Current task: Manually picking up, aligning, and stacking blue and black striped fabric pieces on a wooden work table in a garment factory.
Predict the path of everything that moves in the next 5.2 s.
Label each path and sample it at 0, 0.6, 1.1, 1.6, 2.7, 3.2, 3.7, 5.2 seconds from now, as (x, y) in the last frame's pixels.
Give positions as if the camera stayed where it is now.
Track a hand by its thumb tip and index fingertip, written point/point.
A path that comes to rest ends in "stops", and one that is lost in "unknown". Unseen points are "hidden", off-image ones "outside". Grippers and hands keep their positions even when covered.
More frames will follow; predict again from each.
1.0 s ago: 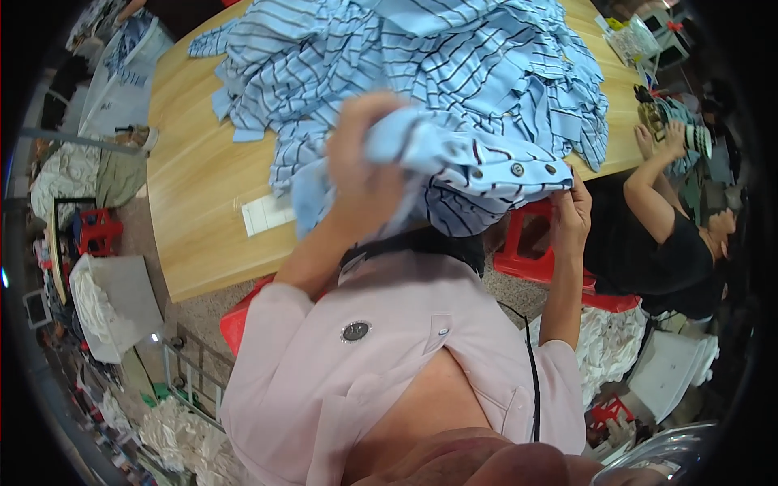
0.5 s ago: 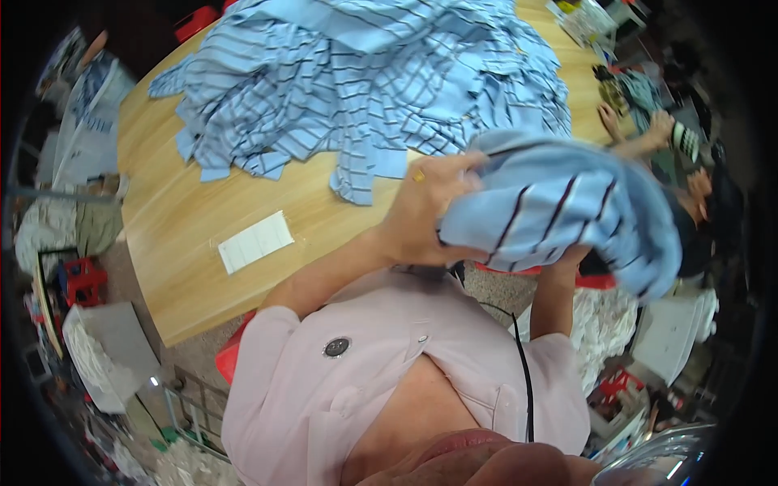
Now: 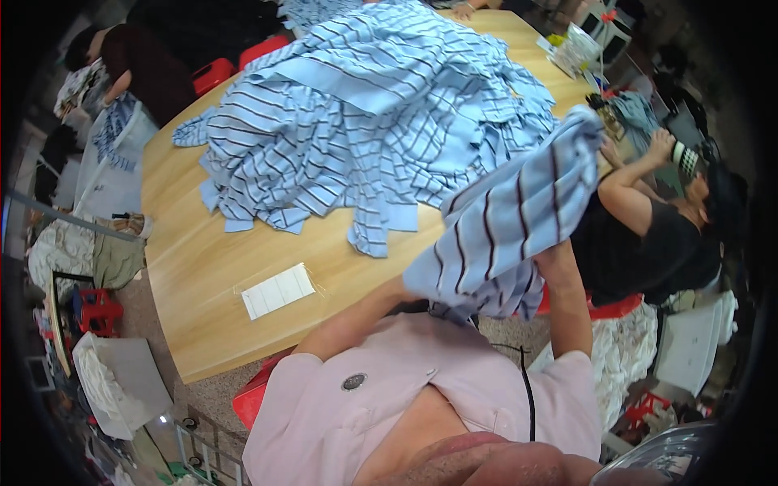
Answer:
light blue striped shirt: (511, 225) (396, 265) (295, 5) hidden hidden hidden hidden hidden
light blue striped shirt: (362, 63) (362, 63) (362, 63) (362, 63) (317, 173) (320, 202) (330, 192) (341, 178)
left hand: (459, 281)/(461, 250) (387, 247)/(394, 227) outside (373, 187)/(362, 157) (361, 282)/(370, 266) (399, 285)/(404, 271) (399, 271)/(399, 260) (397, 269)/(400, 262)
right hand: (506, 246)/(515, 207) (439, 274)/(420, 253) (441, 252)/(436, 247) (440, 246)/(436, 244) (436, 214)/(451, 206) (393, 239)/(389, 241) (445, 257)/(445, 263) (478, 315)/(477, 312)

